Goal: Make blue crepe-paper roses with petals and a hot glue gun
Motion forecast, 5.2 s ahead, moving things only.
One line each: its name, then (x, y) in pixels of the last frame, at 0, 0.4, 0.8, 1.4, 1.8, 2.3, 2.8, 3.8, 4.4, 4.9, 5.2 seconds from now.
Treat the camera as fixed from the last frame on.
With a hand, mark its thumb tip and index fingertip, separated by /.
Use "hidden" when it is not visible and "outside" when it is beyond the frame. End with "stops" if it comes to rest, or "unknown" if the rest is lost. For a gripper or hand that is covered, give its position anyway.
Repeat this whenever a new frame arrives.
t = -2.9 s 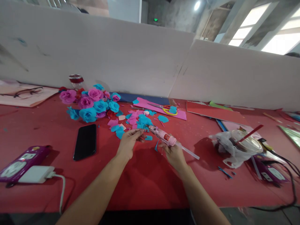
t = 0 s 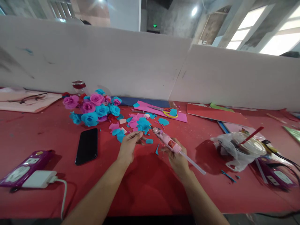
blue crepe-paper rose: (143, 125) (145, 125) (144, 125) (138, 127) (134, 128) (137, 130) (136, 131) (139, 126) (140, 131) (137, 130) (140, 130)
pink hot glue gun: (170, 142) (166, 141) (163, 144) (178, 135) (187, 138) (191, 139) stops
left hand: (144, 133)/(144, 134) (145, 134)/(144, 134) (144, 134)/(142, 134) (142, 134)/(139, 134) (139, 132)/(136, 131) (142, 135)/(139, 134) (140, 138)/(137, 134) (143, 134)/(141, 137) (143, 137)/(141, 138) (140, 135)/(139, 134) (138, 134)/(138, 131)
right hand: (163, 146)/(162, 145) (162, 147)/(162, 144) (163, 146)/(161, 146) (173, 139)/(175, 140) (192, 140)/(188, 133) (153, 127)/(147, 131) (153, 128)/(148, 134) (150, 132)/(147, 133) (150, 132)/(146, 137) (152, 135)/(152, 138) (151, 134)/(151, 137)

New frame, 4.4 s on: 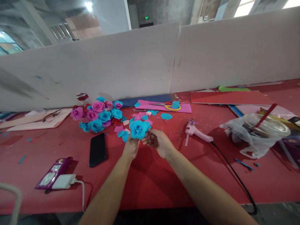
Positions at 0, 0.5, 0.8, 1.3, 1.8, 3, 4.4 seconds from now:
left hand: (143, 135)/(141, 137) (141, 133)/(140, 133) (138, 133)/(138, 130) (140, 133)/(139, 132) (141, 133)/(140, 132) (143, 133)/(139, 136) (148, 134)/(144, 137)
right hand: (148, 129)/(145, 135) (151, 132)/(150, 135) (148, 131)/(148, 134) (147, 133)/(146, 136) (146, 137)/(140, 135) (150, 131)/(150, 137) (148, 132)/(150, 138)

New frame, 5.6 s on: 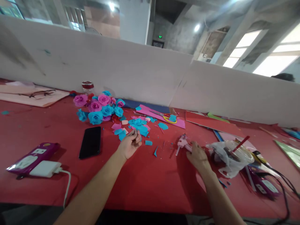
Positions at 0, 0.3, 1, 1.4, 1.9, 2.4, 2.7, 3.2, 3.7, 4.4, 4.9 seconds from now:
blue crepe-paper rose: (138, 124) (138, 124) (139, 126) (140, 126) (140, 126) (138, 124) (140, 126) (144, 129) (141, 128) (129, 118) (127, 121)
pink hot glue gun: (184, 144) (191, 133) (168, 137) (166, 137) (166, 136) (184, 141) (192, 147) stops
left hand: (138, 132)/(138, 134) (138, 135)/(136, 135) (142, 135)/(138, 138) (142, 136)/(139, 139) (142, 136)/(139, 138) (140, 135)/(137, 137) (141, 136)/(138, 139) (145, 141)/(141, 142) (142, 136)/(138, 139) (131, 126)/(130, 129) unknown
right hand: (190, 152)/(191, 144) (183, 136)/(183, 137) (161, 143)/(163, 149) (161, 142)/(160, 147) (160, 143)/(158, 144) (184, 145)/(186, 144) (174, 140)/(175, 135) (149, 135)/(155, 136) (162, 131)/(162, 130) (154, 137)/(151, 136) (140, 139)/(141, 138)

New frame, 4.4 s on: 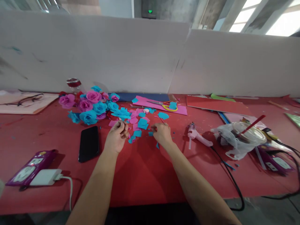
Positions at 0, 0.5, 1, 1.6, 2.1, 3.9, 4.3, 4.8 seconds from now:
blue crepe-paper rose: (122, 114) (120, 118) (119, 122) (131, 124) (133, 127) hidden (138, 128) (147, 125)
blue crepe-paper petal: (142, 124) (142, 124) (143, 123) (148, 122) (150, 122) (143, 123) stops
right hand: (154, 129)/(151, 128) (140, 132)/(141, 132) (145, 127)/(147, 122) (152, 121)/(150, 123) (150, 123)/(147, 126) (146, 128)/(143, 129) (143, 135)/(140, 135) (147, 131)/(146, 135)

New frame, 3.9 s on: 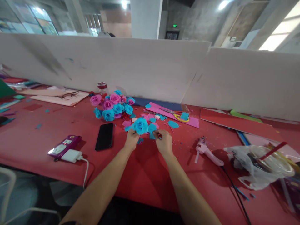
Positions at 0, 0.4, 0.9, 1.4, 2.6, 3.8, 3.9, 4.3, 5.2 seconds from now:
blue crepe-paper rose: hidden (148, 131) (156, 131) (170, 121) (160, 124) (146, 133) (146, 130) (131, 123) (147, 132)
right hand: (154, 133)/(152, 133) (151, 138)/(148, 139) (155, 136)/(154, 139) (172, 128)/(167, 130) (163, 130)/(160, 135) (152, 136)/(148, 137) (151, 136)/(148, 137) (153, 133)/(150, 134) (154, 138)/(149, 136)

